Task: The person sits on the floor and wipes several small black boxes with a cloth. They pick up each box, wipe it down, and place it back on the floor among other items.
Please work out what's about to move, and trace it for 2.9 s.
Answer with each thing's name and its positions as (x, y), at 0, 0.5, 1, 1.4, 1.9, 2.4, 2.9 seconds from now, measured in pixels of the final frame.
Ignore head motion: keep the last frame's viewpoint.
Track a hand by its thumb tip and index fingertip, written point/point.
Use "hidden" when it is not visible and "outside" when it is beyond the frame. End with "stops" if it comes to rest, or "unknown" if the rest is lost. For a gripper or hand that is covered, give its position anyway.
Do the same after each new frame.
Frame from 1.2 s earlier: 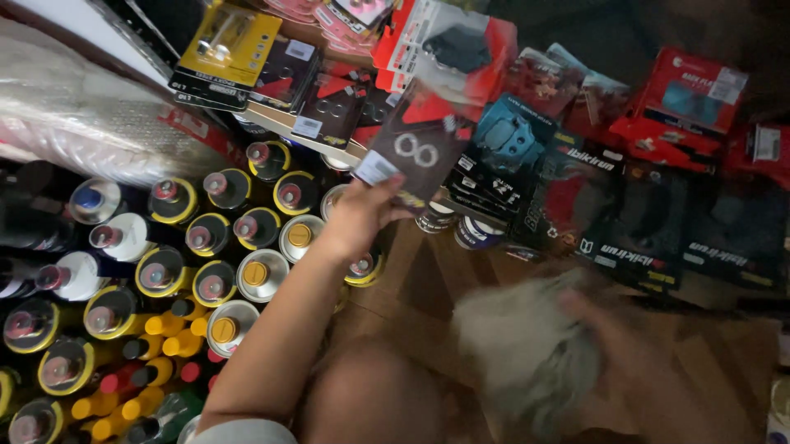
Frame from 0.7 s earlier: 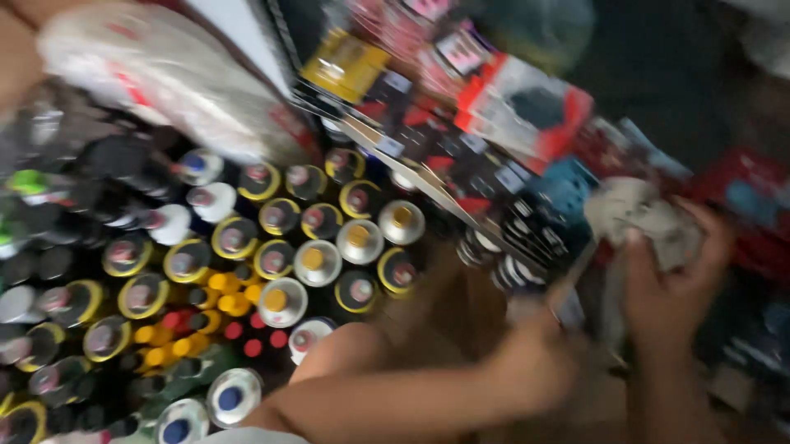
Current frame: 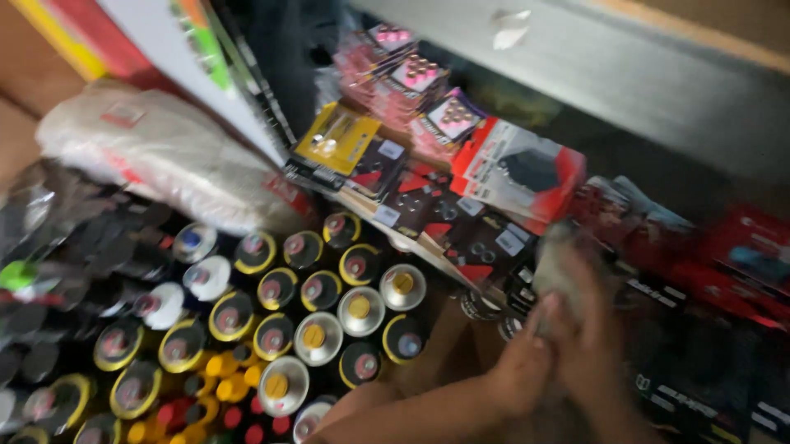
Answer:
grey-beige cloth: (558, 274) (659, 297) (587, 323) (473, 257) (486, 264) (577, 263) (581, 353)
black and red card package with two metal rings: (606, 351) (616, 360) (547, 308) (506, 293) (455, 275) (504, 294) (542, 267)
left hand: (533, 343)/(551, 307) (597, 396)/(601, 343) (513, 291)/(516, 279) (404, 265)/(476, 256) (423, 267)/(494, 255) (486, 265)/(534, 274) (492, 255)/(505, 261)
right hand: (551, 299)/(569, 257) (687, 251)/(726, 231) (586, 315)/(613, 279) (446, 348)/(451, 282) (500, 328)/(480, 289) (533, 317)/(520, 289) (589, 299)/(582, 264)

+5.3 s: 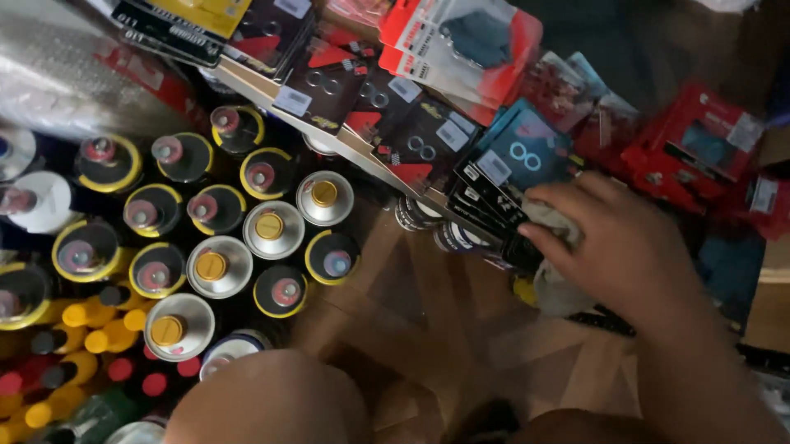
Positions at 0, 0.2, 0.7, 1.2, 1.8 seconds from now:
grey-beige cloth: (555, 257) (553, 256) (538, 254) (536, 252) (588, 260)
left hand: outside/(325, 425) (340, 413)/(339, 395) (353, 317)/(348, 303) (368, 145)/(357, 134) (389, 53)/(368, 42)
right hand: (524, 236)/(534, 201) (520, 230)/(532, 194) (510, 228)/(519, 197) (508, 233)/(520, 197) (566, 230)/(582, 191)

